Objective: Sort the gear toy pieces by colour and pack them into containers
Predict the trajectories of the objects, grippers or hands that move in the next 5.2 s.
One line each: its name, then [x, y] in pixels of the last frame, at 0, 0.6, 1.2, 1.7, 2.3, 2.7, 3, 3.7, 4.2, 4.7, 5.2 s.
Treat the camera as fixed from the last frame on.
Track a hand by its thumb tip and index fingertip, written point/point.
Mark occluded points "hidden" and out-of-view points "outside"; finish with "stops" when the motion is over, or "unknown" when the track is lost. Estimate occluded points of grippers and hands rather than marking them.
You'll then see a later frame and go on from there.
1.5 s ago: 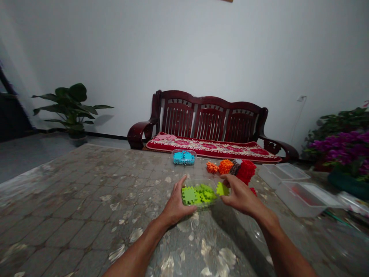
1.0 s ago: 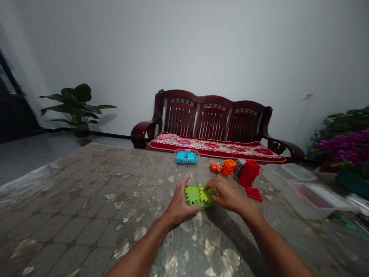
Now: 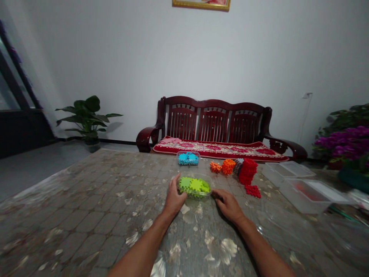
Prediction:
clear container of green gear pieces: [194, 187] [193, 187] [158, 173] [160, 161] [164, 158] stops
clear plastic container: hidden hidden hidden hidden hidden hidden hidden outside outside [363, 244] [279, 201]
clear plastic lid: hidden hidden hidden hidden hidden hidden hidden outside outside [364, 239] [280, 196]
left hand: [184, 193]/[180, 175] [181, 192]/[184, 190] [150, 178]/[150, 177] [153, 165]/[153, 164] [156, 162]/[157, 159] [157, 170]/[149, 163] [178, 185]/[173, 178] [185, 189]/[182, 181] [185, 190]/[183, 182] [185, 191]/[184, 182] [186, 189]/[187, 184]
right hand: [218, 202]/[209, 192] [217, 199]/[209, 194] [217, 198]/[210, 195] [217, 197]/[211, 195] [217, 197]/[211, 195] [216, 197]/[211, 195] [217, 197]/[210, 194] [225, 195]/[216, 188] [314, 212]/[313, 204] [334, 238]/[327, 239] [272, 220]/[267, 209]

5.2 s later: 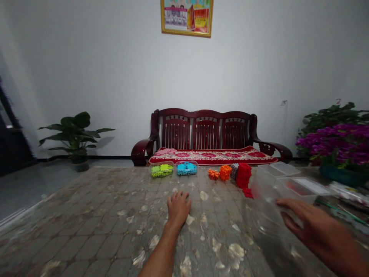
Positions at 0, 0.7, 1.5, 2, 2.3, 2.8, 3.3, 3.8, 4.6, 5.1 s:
clear plastic container: [274, 199] [204, 207] [203, 204] [204, 203] [205, 201] [198, 203] [199, 204] [201, 206] [202, 204] [199, 202]
clear plastic lid: [274, 194] [204, 203] [209, 196] [215, 195] [215, 194] [227, 191] [225, 195] [226, 194] [276, 215] [280, 219]
left hand: [188, 199]/[189, 194] [187, 190]/[190, 188] [191, 191]/[195, 190] [202, 200]/[202, 194] [202, 205]/[205, 198] [186, 199]/[190, 193] [189, 196]/[185, 186] [187, 195]/[186, 189] [187, 191]/[189, 191] [184, 189]/[185, 190]
right hand: [271, 218]/[265, 208] [228, 202]/[217, 195] [212, 223]/[200, 199] [200, 211]/[200, 194] [205, 206]/[200, 196] [239, 202]/[229, 194] [224, 209]/[224, 205] [242, 205]/[232, 202] [304, 233]/[289, 218] [228, 189]/[229, 180]

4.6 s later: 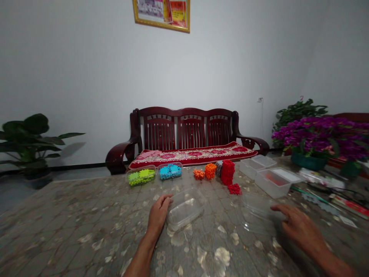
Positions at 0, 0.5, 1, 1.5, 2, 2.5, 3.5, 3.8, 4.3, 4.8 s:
clear plastic container: [184, 211] [181, 210] [181, 209] [181, 209] [181, 208] [181, 209] [182, 207] [183, 207] [183, 206] [174, 203]
large stack of orange gear pieces: [210, 172] [210, 172] [210, 171] [209, 171] [209, 171] [209, 175] [208, 190] [211, 189] [215, 188] [216, 188]
left hand: [169, 198]/[172, 197] [165, 197]/[167, 196] [165, 197]/[167, 197] [165, 196]/[167, 197] [165, 197]/[168, 197] [164, 196]/[168, 197] [168, 195]/[164, 189] [172, 203]/[160, 189] [178, 224]/[171, 195] [170, 214]/[168, 199]
right hand: [282, 222]/[269, 209] [214, 188]/[214, 178] [208, 179]/[213, 175] [207, 177]/[213, 174] [208, 177]/[213, 174] [208, 180]/[215, 176] [209, 199]/[215, 185] unknown

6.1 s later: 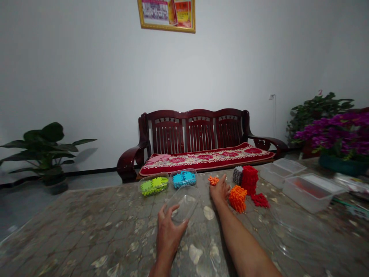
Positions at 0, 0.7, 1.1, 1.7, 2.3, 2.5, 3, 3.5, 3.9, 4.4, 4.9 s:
clear plastic container: [183, 209] [183, 210] [184, 210] [191, 228] [202, 232] stops
small stack of orange gear pieces: [214, 181] [208, 190] [210, 207] [234, 224] [235, 228] [235, 228] [236, 225] [237, 226] stops
orange gear piece: hidden hidden hidden hidden hidden hidden hidden hidden [242, 216] [255, 206] [253, 215]
left hand: [182, 219]/[177, 208] [183, 218]/[177, 207] [182, 221]/[176, 208] [187, 241]/[182, 218] [196, 260]/[186, 212] [198, 255]/[186, 210] [199, 254]/[192, 215] [198, 253]/[193, 215] [199, 252]/[195, 217] stops
right hand: [213, 184]/[226, 175] [209, 194]/[215, 184] [211, 213]/[214, 196] [235, 228]/[232, 205] [233, 230]/[230, 205] [235, 236]/[228, 206] [239, 228]/[230, 209] [238, 219]/[231, 212] [239, 215]/[234, 209] [252, 206]/[246, 202] [250, 219]/[242, 206]

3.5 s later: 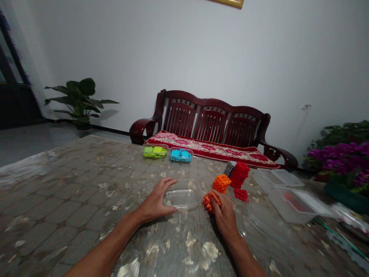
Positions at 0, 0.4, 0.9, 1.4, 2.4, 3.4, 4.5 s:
orange lattice gear piece: hidden hidden [214, 202] [214, 202] [207, 218] [203, 201] [175, 203]
orange gear piece: hidden [218, 198] [233, 196] [228, 201] [226, 203] hidden hidden
left hand: [172, 209]/[177, 183] [173, 209]/[178, 184] [173, 208]/[178, 185] [173, 209]/[178, 185] [175, 209]/[180, 185] [177, 214]/[181, 182] [180, 213]/[180, 178]
right hand: [214, 199]/[210, 193] [216, 196]/[214, 192] [230, 195]/[227, 191] [225, 204]/[222, 192] [205, 218]/[209, 216] [209, 210]/[206, 201] [212, 204]/[213, 191]

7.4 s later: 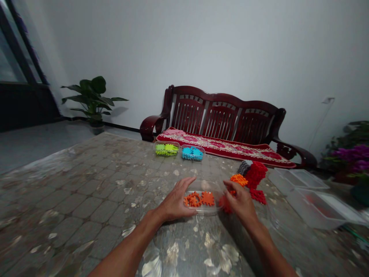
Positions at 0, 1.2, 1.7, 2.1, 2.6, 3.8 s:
clear plastic container: [200, 199] [199, 199] [200, 199] [196, 198] [200, 198] [194, 195]
orange square gear piece: [227, 199] [211, 200] [207, 199] [207, 199] [207, 199] hidden
orange gear piece: hidden hidden hidden hidden [226, 203] [191, 192]
right hand: [225, 191]/[221, 183] [218, 202]/[211, 190] [229, 199]/[224, 193] [204, 202]/[195, 201] [225, 192]/[218, 184] [198, 198]/[192, 178]

